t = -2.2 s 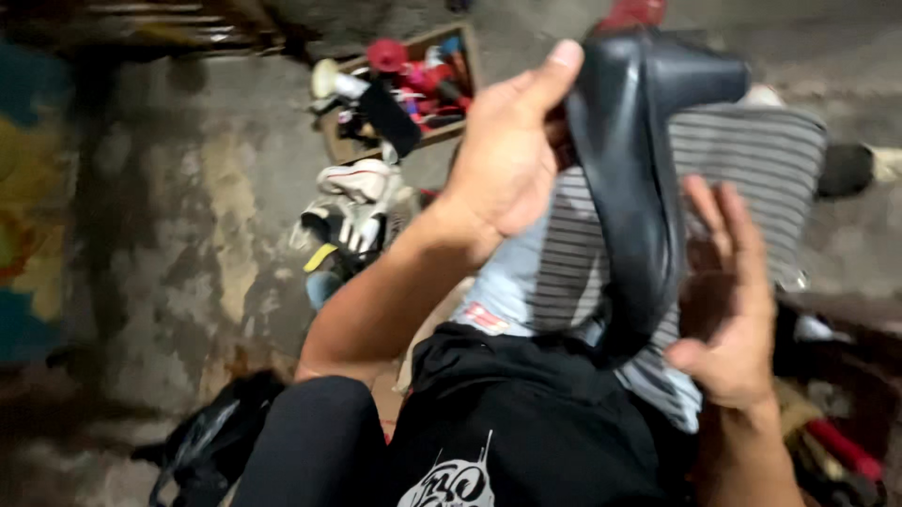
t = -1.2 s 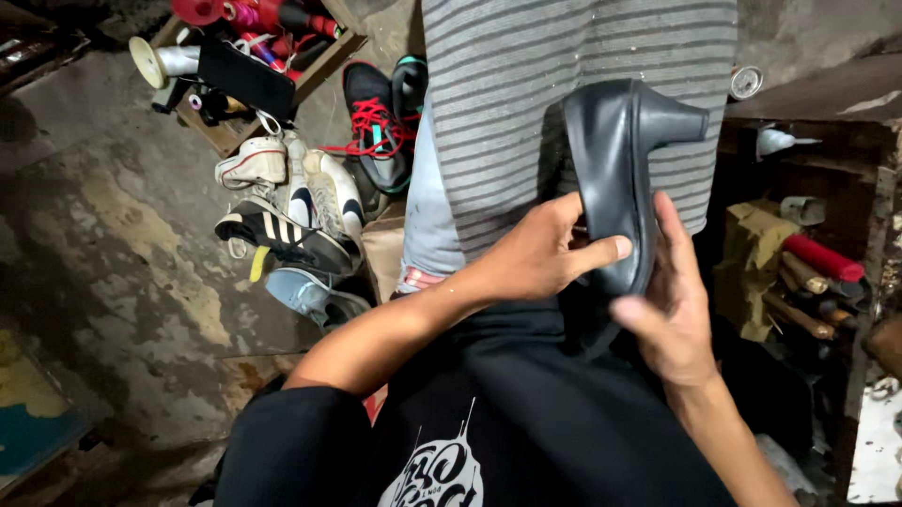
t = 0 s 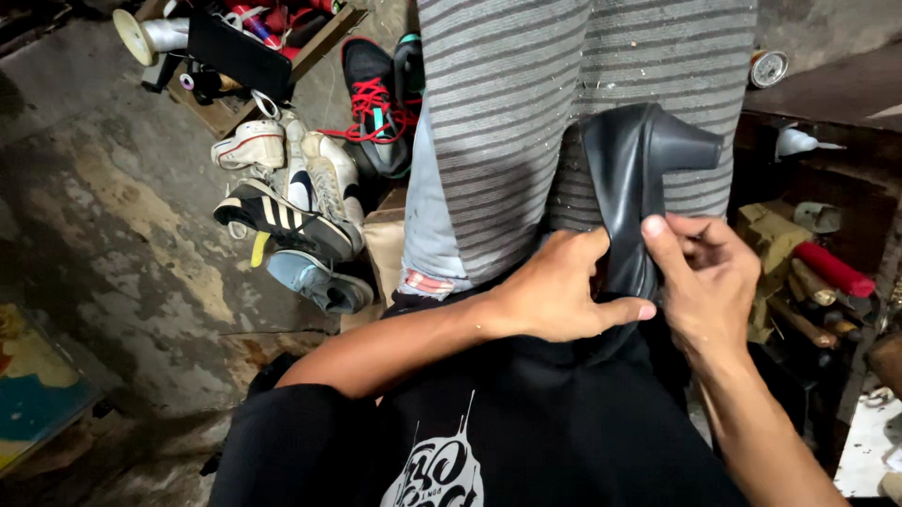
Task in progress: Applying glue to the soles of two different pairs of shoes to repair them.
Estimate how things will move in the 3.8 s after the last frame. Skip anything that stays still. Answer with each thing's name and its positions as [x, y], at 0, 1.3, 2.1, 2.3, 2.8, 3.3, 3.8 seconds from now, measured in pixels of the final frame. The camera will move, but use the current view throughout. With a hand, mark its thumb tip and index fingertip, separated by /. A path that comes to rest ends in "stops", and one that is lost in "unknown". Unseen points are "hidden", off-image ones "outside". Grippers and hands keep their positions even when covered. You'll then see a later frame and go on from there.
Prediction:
black high-heeled shoe: [627, 218] [630, 228] [652, 236] [668, 240] [641, 236] [627, 226] [623, 217]
left hand: [652, 314]/[600, 277] [654, 311]/[619, 274] [650, 296]/[652, 205] [642, 336]/[650, 254] [661, 350]/[635, 285] [655, 336]/[649, 255] [642, 324]/[622, 267]
right hand: [657, 223]/[664, 221] [654, 211]/[721, 201] [696, 175]/[733, 139] [717, 173]/[739, 139] [686, 213]/[731, 161] [656, 249]/[666, 250] [646, 166]/[710, 192]

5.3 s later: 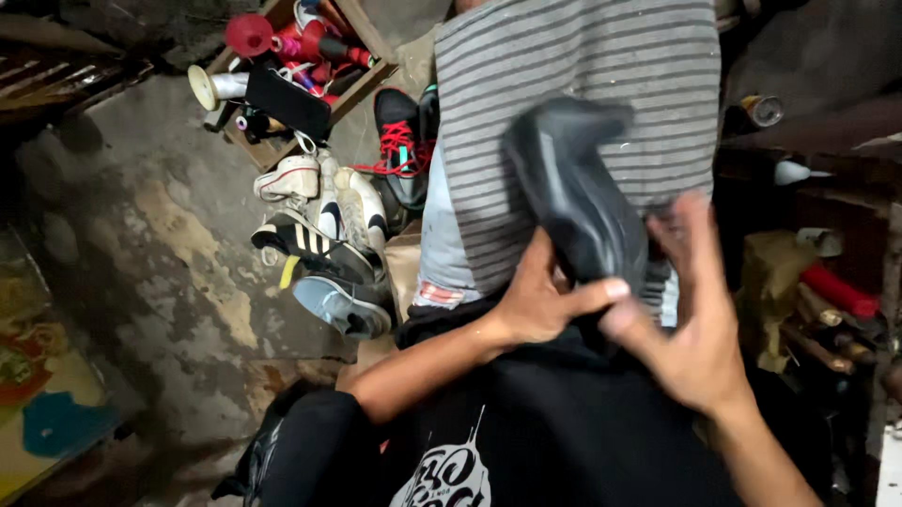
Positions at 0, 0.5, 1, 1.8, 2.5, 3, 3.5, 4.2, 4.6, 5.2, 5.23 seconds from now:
black high-heeled shoe: [585, 204] [711, 150] [632, 118] [628, 109] [623, 91] [627, 73] [619, 66] [663, 48] [647, 130] [636, 111] [629, 109]
left hand: [626, 296]/[603, 221] [519, 226]/[531, 185] [592, 209]/[571, 136] [615, 226]/[564, 136] [618, 219]/[564, 132] [625, 217]/[572, 128] [628, 213]/[574, 126] [660, 190]/[621, 103] [734, 244]/[703, 150] [522, 113]/[464, 69] [516, 111]/[461, 71]
right hand: [625, 285]/[697, 193] [819, 191]/[779, 82] [702, 173]/[706, 152] [620, 140]/[664, 194] [615, 117]/[661, 176] [617, 85]/[659, 131] [629, 46]/[675, 130] [714, 91]/[731, 101] [786, 232]/[807, 174] [758, 158]/[757, 155] [762, 154]/[758, 161]

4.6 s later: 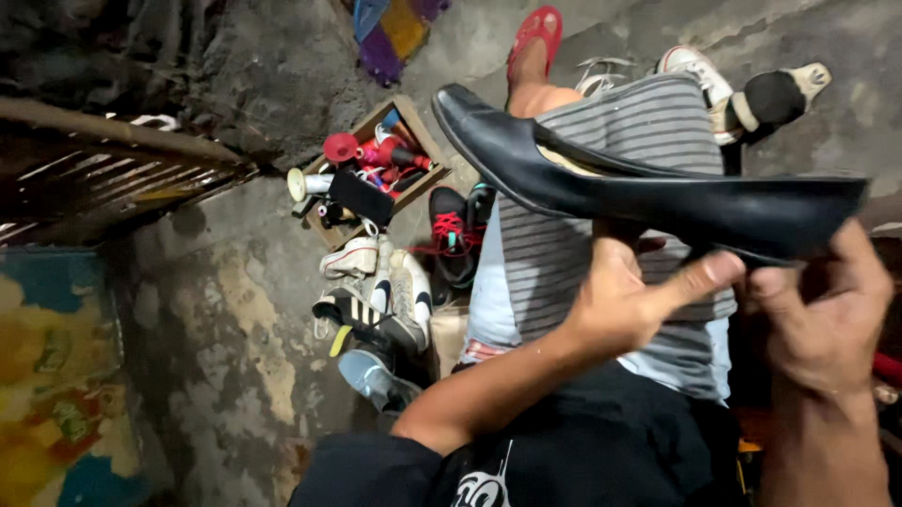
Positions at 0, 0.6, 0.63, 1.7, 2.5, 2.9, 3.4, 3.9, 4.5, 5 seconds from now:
black high-heeled shoe: [648, 197] [640, 186] [635, 186] [624, 193] [601, 190] [602, 189] [601, 187] [605, 186] stops
small white glue bottle: hidden hidden hidden hidden [684, 219] [681, 219] [680, 208] [681, 208] [708, 211] [748, 202]
left hand: [718, 267]/[692, 210] [554, 186]/[512, 160] [550, 187]/[510, 163] [556, 205]/[517, 175] [551, 190]/[516, 162] [551, 188]/[518, 159] [550, 184]/[517, 157] [551, 183]/[518, 157] [548, 178]/[515, 156] [550, 171]/[525, 154]
right hand: [771, 270]/[785, 231] [759, 231]/[757, 229] [762, 228]/[760, 234] unknown

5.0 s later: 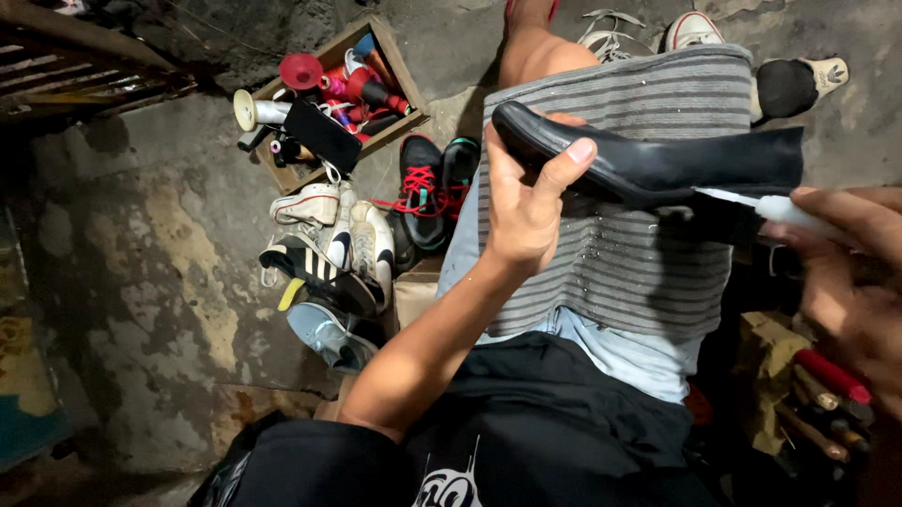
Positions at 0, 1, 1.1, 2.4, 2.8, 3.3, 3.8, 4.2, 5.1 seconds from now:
small white glue bottle: [796, 215] [788, 214] [788, 214] [837, 213] [792, 200] [813, 208] [869, 206] [887, 211] [880, 221]
left hand: [585, 149]/[553, 121] [607, 154]/[566, 122] [606, 153]/[566, 121] [607, 145]/[560, 114] [607, 143]/[559, 112] [603, 143]/[558, 113] [597, 142]/[558, 115] [592, 146]/[556, 117] [563, 157]/[531, 126]
right hand: [792, 232]/[799, 195] [765, 221]/[784, 188] [768, 221]/[785, 191] [824, 216]/[827, 195] [767, 205]/[788, 173] [793, 213]/[805, 185] [857, 206]/[865, 185] [864, 214]/[875, 193] [866, 224]/[876, 199]

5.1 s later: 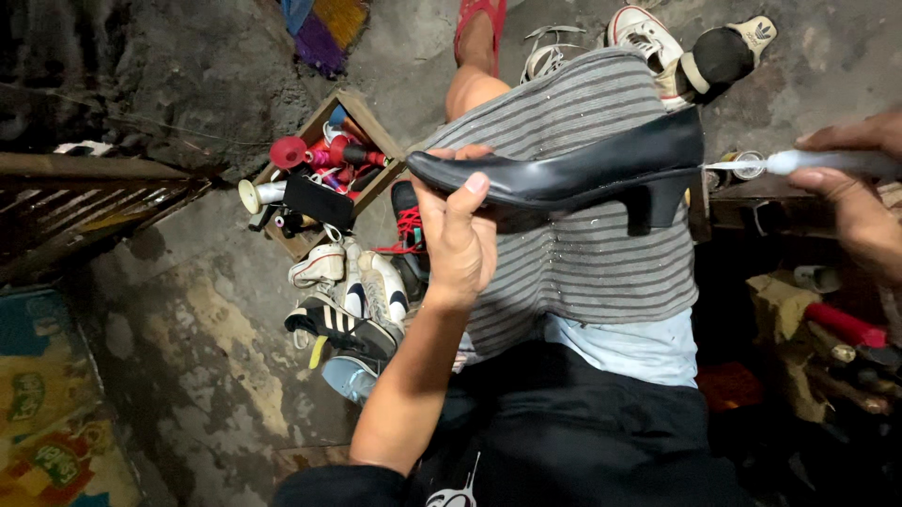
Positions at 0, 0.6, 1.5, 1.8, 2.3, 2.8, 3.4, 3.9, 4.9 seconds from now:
black high-heeled shoe: [568, 179] [579, 185] [590, 211] [592, 213] [604, 228] [596, 233] [612, 223] [609, 229] [606, 229]
small white glue bottle: [817, 163] [794, 221] [784, 221] [779, 218] [807, 219] hidden hidden hidden hidden
left hand: [480, 182]/[449, 161] [474, 206]/[435, 167] [516, 285]/[486, 239] [519, 294]/[488, 249] [564, 338]/[535, 288] [604, 228]/[587, 160] [616, 182]/[616, 136] [606, 185]/[629, 180] [604, 178]/[626, 184]
right hand: [806, 169]/[810, 143] [792, 219]/[823, 213] [781, 235]/[797, 220] [780, 229]/[784, 222] [716, 194]/[714, 164] [681, 172]/[675, 133] [686, 152]/[697, 102] [673, 167]/[686, 120] [657, 146]/[660, 110]

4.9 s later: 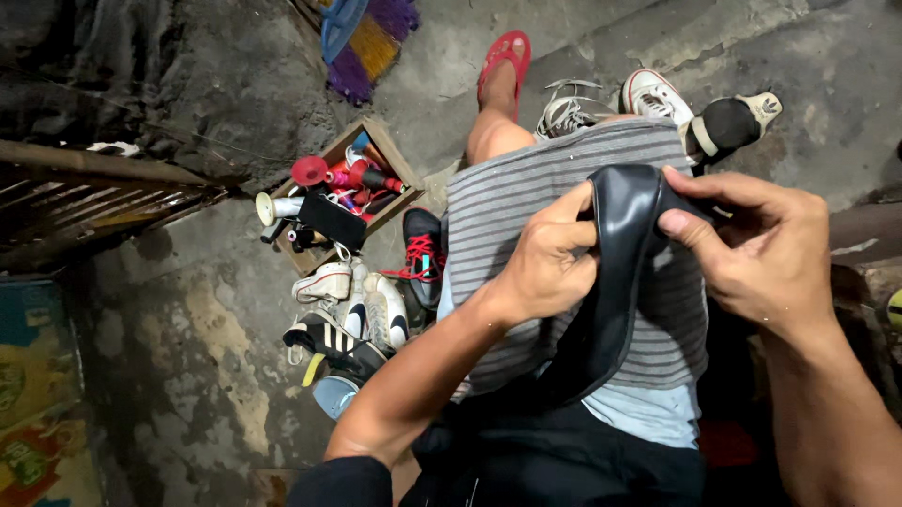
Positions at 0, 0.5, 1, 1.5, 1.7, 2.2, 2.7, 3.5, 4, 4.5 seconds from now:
left hand: [614, 235]/[634, 243] [606, 236]/[631, 238] [598, 269]/[631, 235] [607, 261]/[629, 237] [610, 258]/[626, 241] [604, 253]/[620, 257] [601, 267]/[621, 266] [592, 258]/[611, 269] [591, 287]/[600, 268] [605, 287]/[609, 269]
right hand: [665, 211]/[669, 179] [662, 203]/[666, 173] [662, 201]/[663, 169] [641, 251]/[658, 167] [638, 247]/[658, 165] [639, 246]/[659, 162] [641, 247]/[661, 163] [640, 249]/[657, 166] [635, 254]/[665, 169] [630, 284]/[666, 169]

